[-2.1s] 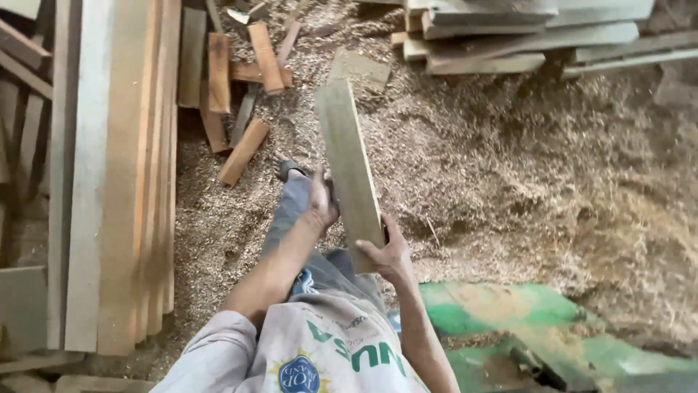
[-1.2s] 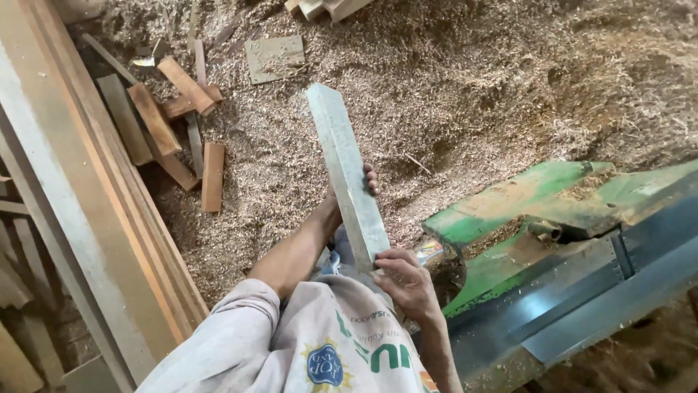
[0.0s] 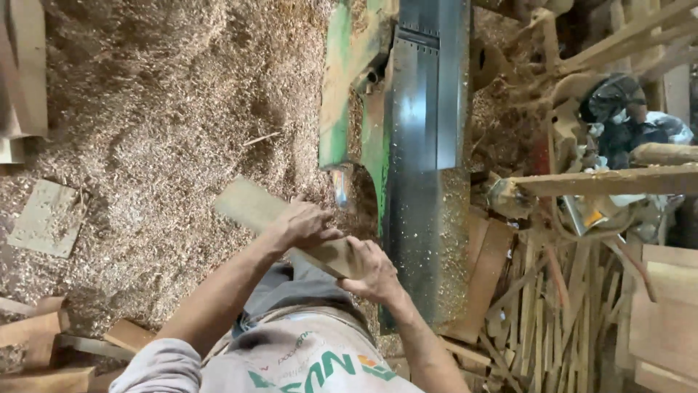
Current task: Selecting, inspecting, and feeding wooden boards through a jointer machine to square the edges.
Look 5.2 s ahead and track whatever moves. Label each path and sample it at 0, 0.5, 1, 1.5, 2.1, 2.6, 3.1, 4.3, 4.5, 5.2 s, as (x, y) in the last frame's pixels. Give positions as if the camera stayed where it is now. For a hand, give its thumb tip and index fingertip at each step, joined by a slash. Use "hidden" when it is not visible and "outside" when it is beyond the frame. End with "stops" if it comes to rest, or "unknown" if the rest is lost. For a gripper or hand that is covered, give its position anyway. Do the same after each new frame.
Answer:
short pale wooden board: (290, 227) (433, 171) (435, 143) (428, 127) (426, 68) (426, 24) outside (281, 66) (249, 107) (227, 174)
left hand: (337, 232)/(321, 227) (297, 215)/(294, 210) (259, 253)/(252, 259) (252, 234)/(246, 239) (269, 203)/(263, 211) (281, 120)/(275, 129) (285, 118)/(281, 129) (237, 36)/(252, 44) (218, 94)/(222, 96) (184, 186)/(196, 168)
right hand: (342, 285)/(349, 238) (413, 206)/(441, 195) (428, 163)/(439, 154) (420, 138)/(425, 126) (420, 82)/(425, 71) (419, 39)/(423, 27) outside (293, 60)/(287, 77) (297, 109)/(282, 107) (296, 159)/(289, 161)

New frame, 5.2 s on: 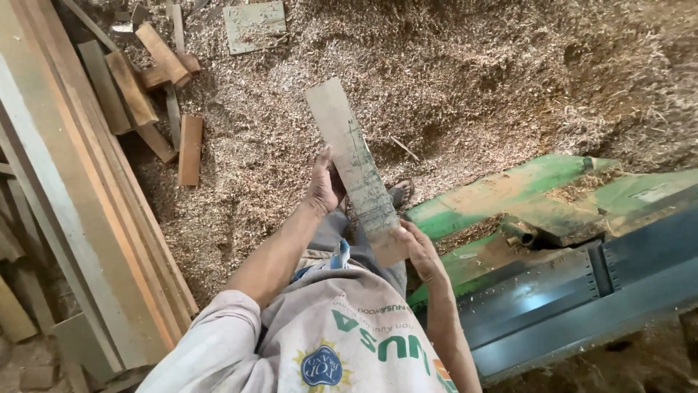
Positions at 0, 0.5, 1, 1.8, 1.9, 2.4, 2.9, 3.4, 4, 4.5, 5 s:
short pale wooden board: (357, 172) (364, 187) (365, 184) (410, 205) (409, 206) (370, 191) (314, 174) (314, 173) (432, 203) (503, 334) (511, 334)
left hand: (326, 145)/(348, 142) (377, 167)/(368, 160) (361, 153)/(376, 156) (405, 187)/(406, 182) (406, 182)/(412, 182) (353, 157)/(369, 165) (288, 156)/(305, 152) (297, 148)/(326, 148) (409, 201)/(404, 194) (411, 212)/(405, 211) (400, 207)/(395, 207)
right hand: (403, 228)/(398, 219) (376, 263)/(389, 243) (375, 271)/(397, 241) (409, 272)/(426, 259) (410, 273)/(423, 260) (390, 251)/(395, 237) (350, 234)/(356, 215) (343, 242)/(346, 216) (419, 256)/(426, 240) (460, 339)/(481, 355) (478, 349)/(487, 351)

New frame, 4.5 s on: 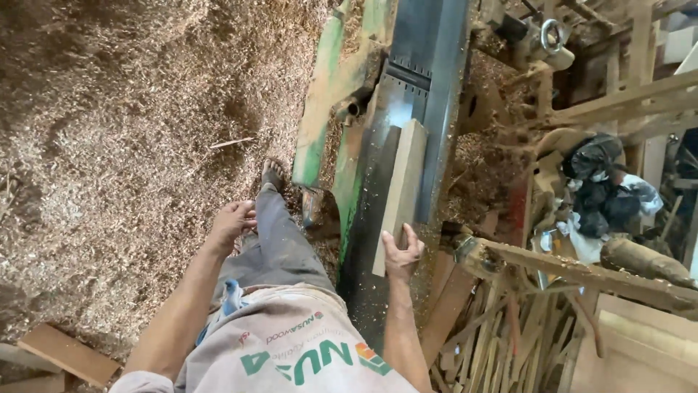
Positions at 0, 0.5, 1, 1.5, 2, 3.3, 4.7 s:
short pale wooden board: (400, 196) (404, 190) (401, 192) (399, 183) (405, 164) (419, 50) outside
left hand: (252, 201)/(252, 203) (242, 207)/(243, 209) (255, 206)/(254, 209) (246, 210)/(243, 213) (245, 213)/(242, 218) (253, 146)/(248, 154) (253, 86)/(250, 94)
right hand: (382, 234)/(405, 225) (398, 225)/(406, 217) (412, 227)/(411, 236) (386, 194)/(396, 179) (395, 173)/(404, 159) (408, 62)/(417, 48) outside

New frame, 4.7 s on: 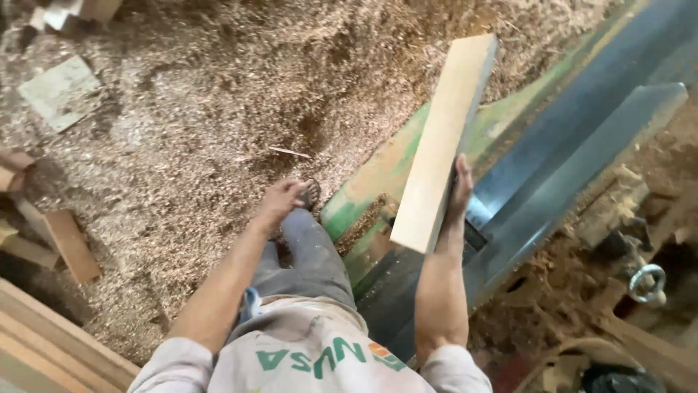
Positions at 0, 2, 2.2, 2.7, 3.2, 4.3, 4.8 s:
short pale wooden board: (444, 142) (94, 329) (65, 374) outside outside outside (173, 281)
left hand: (305, 184)/(302, 183) (37, 345)/(51, 333) outside/(10, 360) outside outside outside (114, 276)/(147, 261)

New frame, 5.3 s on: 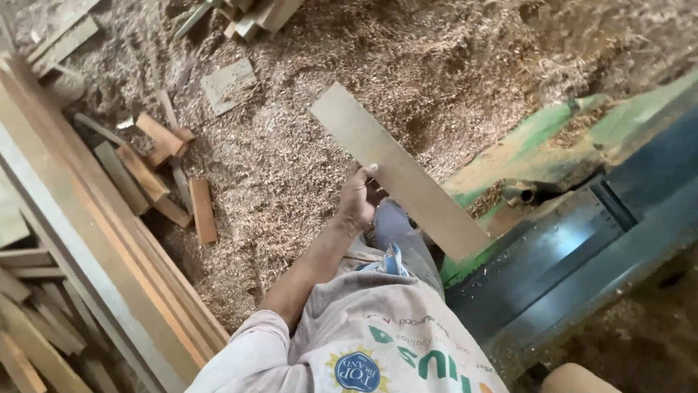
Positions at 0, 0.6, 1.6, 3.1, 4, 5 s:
short pale wooden board: (398, 172) (506, 229) (548, 302) outside (606, 249) (673, 193)
left hand: (375, 167)/(373, 164) (509, 228)/(494, 222) (549, 306)/(548, 293) (365, 174)/(359, 182) (365, 201)/(350, 198) (366, 195)/(349, 193)
right hand: (629, 270)/(687, 229) (462, 304)/(518, 300) (514, 328)/(544, 330) (673, 195)/outside (576, 264)/(604, 262) (641, 211)/(674, 205)

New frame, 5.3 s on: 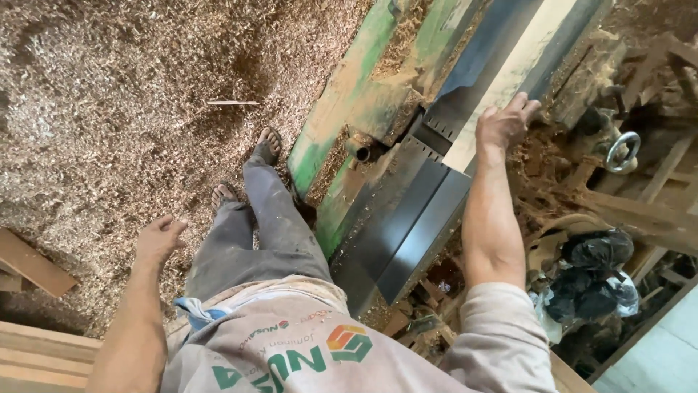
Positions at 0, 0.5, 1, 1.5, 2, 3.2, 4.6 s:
short pale wooden board: (510, 79) (513, 87) (415, 239) (431, 215) (469, 149) outside (105, 219)
left hand: (189, 222)/(169, 218) (200, 237)/(182, 232) (176, 234)/(159, 225) (179, 250)/(162, 242) (180, 226)/(162, 220) (204, 212)/(189, 210) (118, 372)/(134, 363)
right hand: (498, 107)/(517, 98) (490, 118)/(517, 99) (395, 261)/(418, 248) (410, 236)/(434, 223) (447, 175)/(473, 159) (512, 31)/outside (93, 216)/(120, 222)

